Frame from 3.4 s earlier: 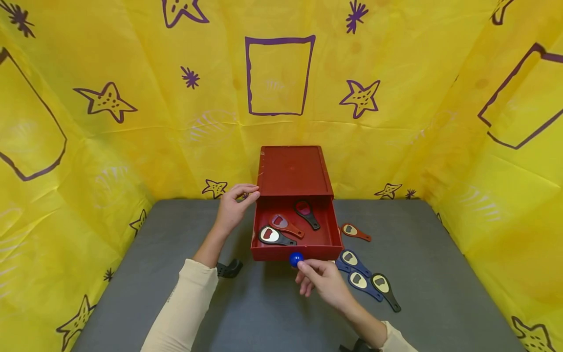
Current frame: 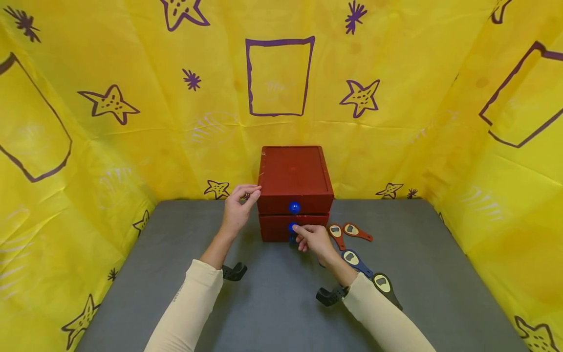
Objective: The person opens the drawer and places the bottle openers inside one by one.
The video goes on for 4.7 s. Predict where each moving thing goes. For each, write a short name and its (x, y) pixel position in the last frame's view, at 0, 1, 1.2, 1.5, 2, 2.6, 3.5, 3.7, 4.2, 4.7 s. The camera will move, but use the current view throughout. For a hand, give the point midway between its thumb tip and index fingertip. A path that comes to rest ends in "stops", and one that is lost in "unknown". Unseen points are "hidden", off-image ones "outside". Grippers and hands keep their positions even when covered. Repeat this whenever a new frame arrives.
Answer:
red drawer with blue knob: (294, 226) (294, 242) (294, 245) stops
red bottle opener: (356, 232) (356, 232) (356, 232) (356, 232) (356, 232) (356, 232) (356, 232) (355, 232) (360, 234) (366, 223)
right hand: (290, 232) (291, 271) (290, 275) (290, 280) (300, 294) (349, 273) (363, 239) (364, 240) (369, 243) (373, 234)

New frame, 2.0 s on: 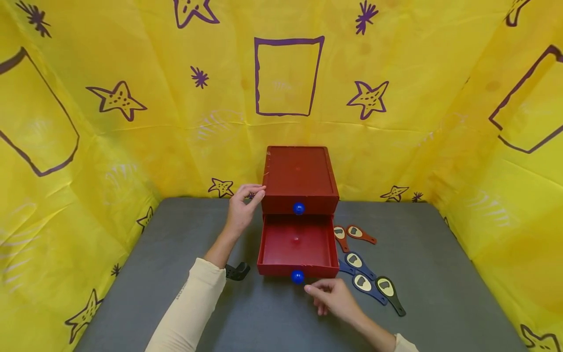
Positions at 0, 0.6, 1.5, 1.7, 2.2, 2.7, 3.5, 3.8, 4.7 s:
red bottle opener: (360, 234) (360, 234) (360, 234) (360, 234) (365, 236) (371, 225) (374, 203) (373, 198) (361, 188)
right hand: (303, 295) (353, 275) (367, 241) (369, 243) (373, 245) (378, 236) (382, 214) (380, 209) (367, 201)

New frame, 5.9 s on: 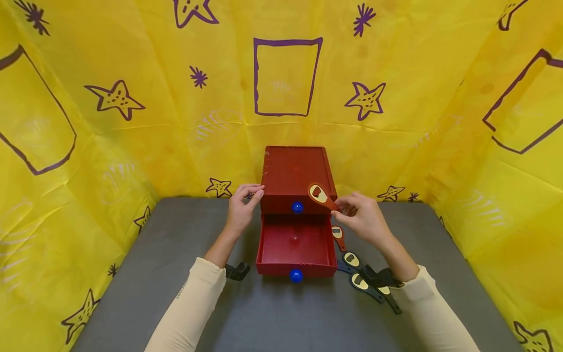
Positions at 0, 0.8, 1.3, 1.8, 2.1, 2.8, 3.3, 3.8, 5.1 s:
red bottle opener: (324, 199) (296, 218) (284, 234) (281, 248) stops
right hand: (332, 212) (304, 232) (292, 245) (288, 255) (287, 257) (325, 221) (338, 228) (340, 246) (346, 246)

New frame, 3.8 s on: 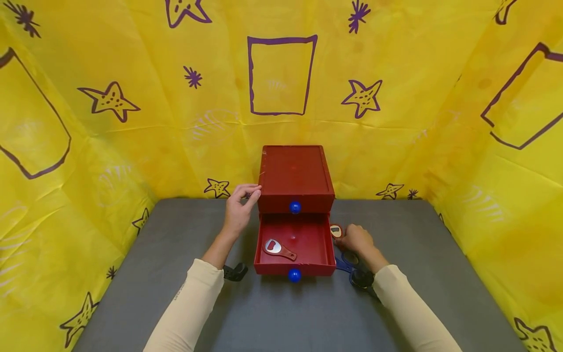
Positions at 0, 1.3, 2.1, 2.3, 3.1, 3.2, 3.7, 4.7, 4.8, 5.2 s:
red bottle opener: (338, 236) (339, 233) (347, 206) (350, 200) (352, 184) (349, 185) (329, 199) (290, 235) stops
right hand: (339, 245) (345, 245) (351, 218) (354, 211) (358, 200) (356, 201) (338, 214) (299, 246) (297, 247) (294, 249)

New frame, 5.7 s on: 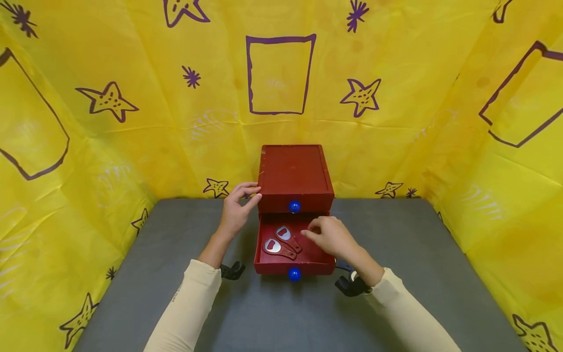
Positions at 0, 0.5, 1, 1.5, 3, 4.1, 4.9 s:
blue bottle opener: (354, 260) (354, 260) (354, 260) (354, 260) (356, 258) (361, 236) (355, 223)
right hand: (302, 237) (332, 229) (349, 236) (358, 257) (368, 270) (368, 249) (363, 237)

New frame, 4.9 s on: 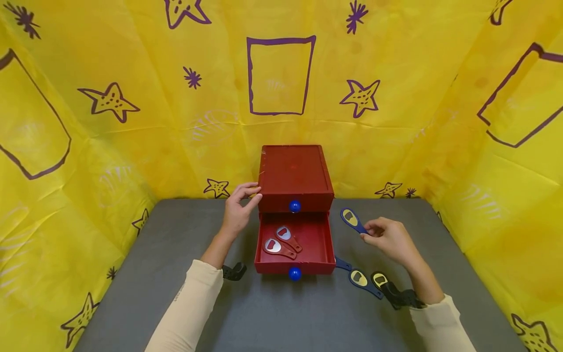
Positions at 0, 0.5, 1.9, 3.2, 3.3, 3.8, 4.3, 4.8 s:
blue bottle opener: (355, 222) (338, 220) (309, 229) (307, 235) stops
right hand: (362, 237) (346, 234) (315, 240) (310, 240) (312, 242) (311, 260) (302, 293) (293, 289)

